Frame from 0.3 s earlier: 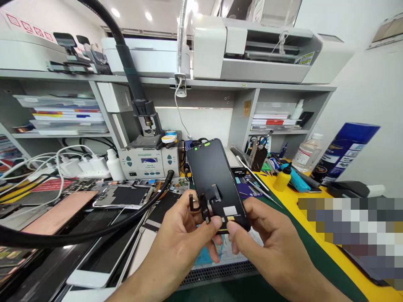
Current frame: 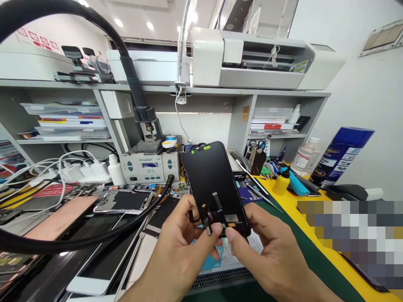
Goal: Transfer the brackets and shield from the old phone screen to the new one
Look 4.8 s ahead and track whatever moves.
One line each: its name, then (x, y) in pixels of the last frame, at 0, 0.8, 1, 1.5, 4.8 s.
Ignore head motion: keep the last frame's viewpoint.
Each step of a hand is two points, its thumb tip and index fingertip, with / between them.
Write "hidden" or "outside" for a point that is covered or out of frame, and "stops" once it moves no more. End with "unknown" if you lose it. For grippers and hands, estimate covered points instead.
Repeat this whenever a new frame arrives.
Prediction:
black phone screen with flex cables: (214, 190) (219, 193) (221, 196) (214, 187) (222, 181)
left hand: (221, 220)/(215, 210) (218, 231)/(215, 220) (215, 231)/(214, 222) (219, 215)/(214, 205) (154, 264)/(165, 254)
right hand: (230, 228)/(229, 237) (229, 232)/(225, 234) (231, 230)/(235, 246) (227, 210)/(225, 224) (229, 208)/(235, 219)

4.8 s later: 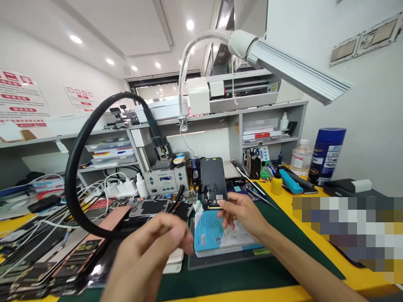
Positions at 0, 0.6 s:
black phone screen with flex cables: (213, 183) (202, 182)
left hand: (172, 226)/(178, 226) (207, 193)/(206, 194)
right hand: (218, 200)/(225, 209) (212, 191)/(213, 204)

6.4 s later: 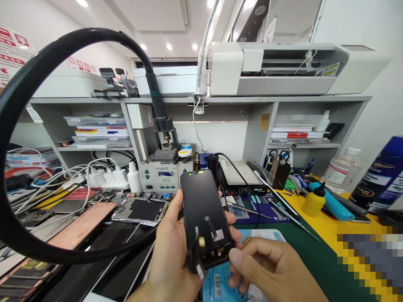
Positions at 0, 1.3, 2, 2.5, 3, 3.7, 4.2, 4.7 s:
black phone screen with flex cables: (205, 216) (210, 221) (204, 221) (204, 221) (204, 222) (205, 222) (206, 223) (199, 225)
left hand: (187, 190)/(224, 199) (196, 196)/(225, 203) (181, 202)/(236, 212) (186, 204)/(238, 216) (187, 203)/(239, 217) (186, 199)/(239, 210) (185, 200)/(232, 208) (184, 198)/(214, 202)
right hand: (228, 247)/(238, 280) (232, 243)/(239, 290) (232, 272)/(236, 277) (232, 274)/(235, 280) (228, 275)/(233, 283) (232, 282)/(236, 284) (228, 268)/(234, 283) (246, 223)/(252, 245)

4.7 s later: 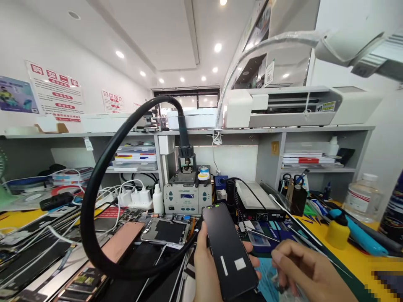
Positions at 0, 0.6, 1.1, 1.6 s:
black phone screen with flex cables: (227, 248) (217, 245) (213, 240) (219, 240)
left hand: (211, 221)/(238, 226) (199, 219)/(228, 230) (196, 216)/(224, 224) (203, 214)/(234, 224)
right hand: (271, 249)/(279, 274) (201, 190)/(203, 186) (201, 188)/(199, 181) (218, 185)/(218, 190)

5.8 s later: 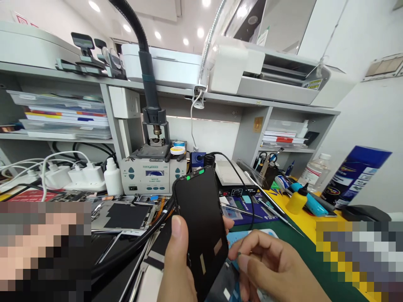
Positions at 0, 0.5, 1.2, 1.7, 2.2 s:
right hand: (230, 253)/(239, 262) (231, 259)/(242, 266) (237, 263)/(249, 273) unknown

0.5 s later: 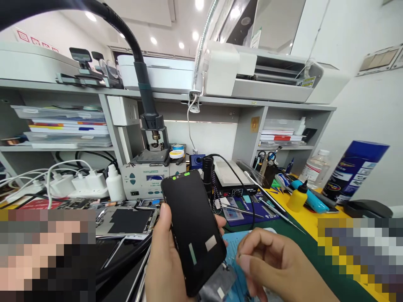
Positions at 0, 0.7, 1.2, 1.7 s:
black phone screen with flex cables: (193, 229) (194, 229) (198, 230) (201, 232)
left hand: (180, 209)/(215, 214) (180, 201)/(215, 213) (185, 203)/(213, 213) (187, 203)/(220, 219)
right hand: (230, 258)/(242, 265) (235, 262)/(248, 271) unknown

